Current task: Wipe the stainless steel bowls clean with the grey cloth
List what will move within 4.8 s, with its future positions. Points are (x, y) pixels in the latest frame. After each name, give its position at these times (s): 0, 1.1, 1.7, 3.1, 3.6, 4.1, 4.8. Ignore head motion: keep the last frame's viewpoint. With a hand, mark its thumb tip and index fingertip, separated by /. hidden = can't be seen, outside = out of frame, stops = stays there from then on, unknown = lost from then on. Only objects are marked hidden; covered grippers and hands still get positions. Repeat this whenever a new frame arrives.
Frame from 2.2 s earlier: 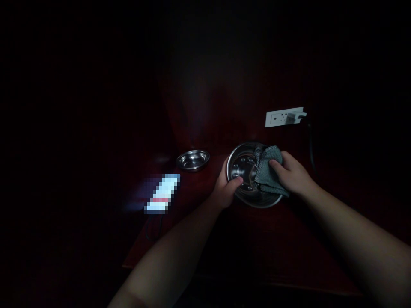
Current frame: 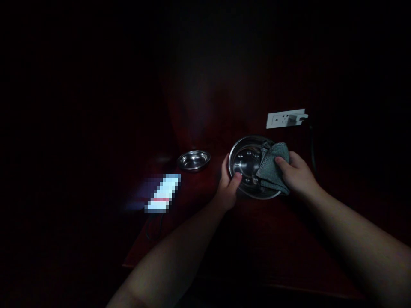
left hand: (239, 172)/(231, 156) (245, 174)/(236, 158) (243, 174)/(236, 159) (245, 175)/(234, 156) (251, 179)/(232, 153) (247, 177)/(232, 154) (247, 177)/(232, 153)
right hand: (277, 158)/(276, 160) (272, 160)/(273, 160) (272, 161)/(273, 161) (275, 158)/(275, 161) (271, 161)/(273, 160) stops

